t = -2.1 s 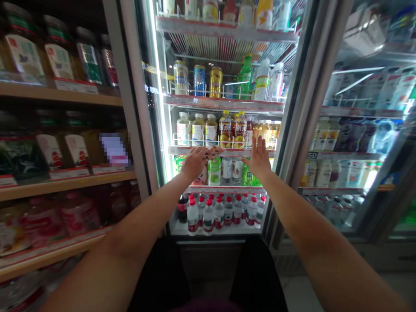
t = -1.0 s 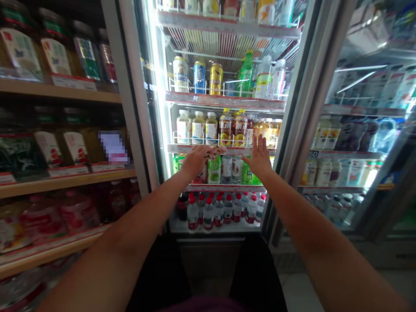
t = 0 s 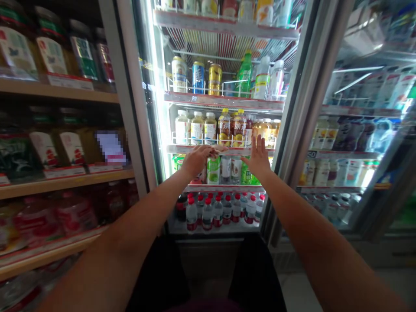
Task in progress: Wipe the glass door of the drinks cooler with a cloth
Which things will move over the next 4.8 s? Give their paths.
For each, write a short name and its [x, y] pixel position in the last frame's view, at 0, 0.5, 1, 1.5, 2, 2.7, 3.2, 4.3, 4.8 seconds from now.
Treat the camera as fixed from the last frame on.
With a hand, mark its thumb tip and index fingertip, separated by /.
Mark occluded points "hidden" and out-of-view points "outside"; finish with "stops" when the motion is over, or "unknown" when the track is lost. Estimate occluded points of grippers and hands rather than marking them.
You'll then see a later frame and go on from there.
crumpled beige patterned cloth: [214, 152] [217, 142] [214, 151] [218, 150] [216, 144] [227, 149] [227, 147] [239, 150] [242, 141]
left hand: [206, 154]/[214, 151] [205, 149]/[211, 146] [204, 153]/[212, 150] [203, 153]/[212, 151] [203, 151]/[212, 147] [217, 155]/[223, 150] [215, 154]/[220, 142] [206, 136]/[207, 121] [204, 139]/[206, 124]
right hand: [241, 157]/[253, 134] [241, 157]/[253, 136] [241, 157]/[253, 135] [242, 158]/[253, 136] [242, 157]/[253, 135] [238, 163]/[245, 141] [237, 147]/[229, 139] [245, 158]/[235, 148] [240, 147]/[234, 141]

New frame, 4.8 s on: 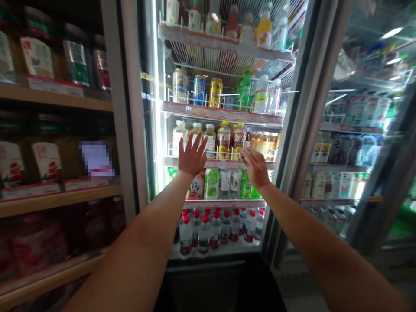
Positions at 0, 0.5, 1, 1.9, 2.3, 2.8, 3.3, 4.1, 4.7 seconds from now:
crumpled beige patterned cloth: [244, 155] [233, 163] [236, 149] [244, 100] [241, 106] [253, 79] [255, 74] [274, 74] [269, 81]
left hand: [205, 152]/[208, 137] [205, 151]/[207, 137] [205, 152]/[207, 137] [203, 147]/[205, 134] [211, 92]/[198, 76] [205, 98]/[198, 78] [205, 98]/[195, 79] [204, 101]/[203, 80] [205, 100]/[200, 79]
right hand: [243, 161]/[236, 154] [236, 165]/[227, 161] [238, 150]/[229, 145] [247, 103]/[245, 91] [244, 109]/[238, 100] [253, 77]/[248, 76] [256, 78]/[250, 67] [268, 82]/[277, 66] [261, 89]/[266, 74]

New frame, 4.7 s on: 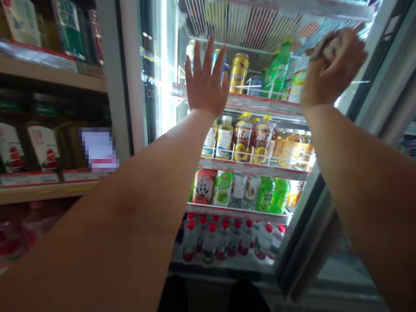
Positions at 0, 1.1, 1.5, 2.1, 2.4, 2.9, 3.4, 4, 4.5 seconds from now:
crumpled beige patterned cloth: [330, 48] [320, 57] [314, 63] [320, 61] [299, 36] [272, 52] [271, 53] [264, 59] [269, 61]
left hand: [226, 79]/[222, 47] [223, 77]/[224, 45] [223, 77]/[225, 46] [223, 78]/[225, 45] [225, 79]/[227, 47] [232, 80]/[234, 45] [228, 79]/[231, 48] [229, 79]/[230, 46] [225, 78]/[227, 47]
right hand: [314, 62]/[326, 37] [308, 71]/[325, 40] [306, 75]/[313, 50] [312, 75]/[320, 48] [292, 55]/[304, 25] [269, 65]/[272, 38] [269, 68]/[267, 44] [268, 72]/[264, 53] [269, 72]/[263, 57]

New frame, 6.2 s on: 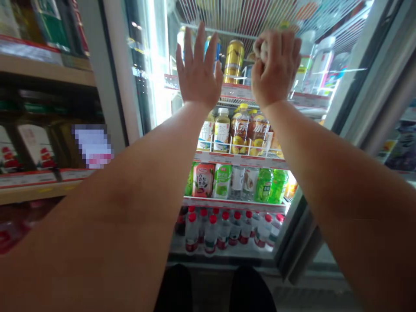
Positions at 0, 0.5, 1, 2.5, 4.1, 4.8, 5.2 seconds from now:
crumpled beige patterned cloth: [261, 50] [268, 45] [267, 48] [267, 49] [269, 12] [258, 38] [252, 48]
right hand: [262, 65]/[256, 45] [267, 58]/[261, 35] [268, 57]/[260, 40] [264, 62]/[262, 41] [273, 33]/outside [259, 56]/[247, 25] [253, 64]/[244, 40]

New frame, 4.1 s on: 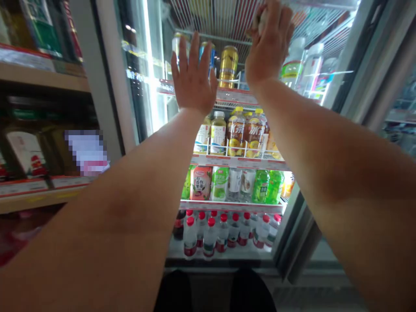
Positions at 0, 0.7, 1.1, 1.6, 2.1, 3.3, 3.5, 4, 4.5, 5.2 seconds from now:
crumpled beige patterned cloth: [261, 22] [251, 47] [245, 55] [237, 66] [250, 56] [224, 81] [254, 66] [230, 83] [221, 80] [235, 69]
left hand: [215, 74]/[213, 42] [213, 75]/[212, 41] [211, 75]/[210, 43] [210, 74]/[209, 43] [209, 77]/[207, 44] [188, 81]/[188, 52] [185, 82]/[186, 53] [182, 79]/[176, 51] stops
right hand: [265, 41]/[266, 4] [253, 63]/[240, 34] [247, 70]/[238, 48] [242, 76]/[231, 67] [252, 70]/[244, 55] [229, 93]/[218, 84] [251, 78]/[248, 57] [235, 93]/[223, 82] [229, 89]/[217, 80] [229, 80]/[216, 65]

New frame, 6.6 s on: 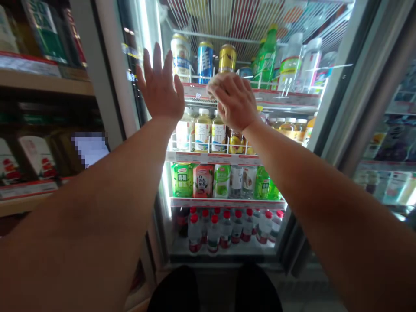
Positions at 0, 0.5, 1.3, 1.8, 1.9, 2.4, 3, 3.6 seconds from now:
crumpled beige patterned cloth: [213, 88] [226, 75] [227, 76] [222, 80] [231, 77] [215, 87] [242, 56] [232, 65]
left hand: [180, 81]/[170, 52] [184, 77]/[170, 50] [185, 74]/[171, 52] [180, 78]/[170, 52] [180, 80]/[169, 51] [177, 86]/[170, 55] [183, 78]/[169, 53] [180, 77]/[169, 52]
right hand: [223, 98]/[208, 86] [227, 95]/[217, 78] [227, 94]/[218, 76] [230, 96]/[217, 80] [234, 92]/[223, 74] [224, 95]/[210, 92] [248, 68]/[239, 45] [239, 73]/[226, 60]

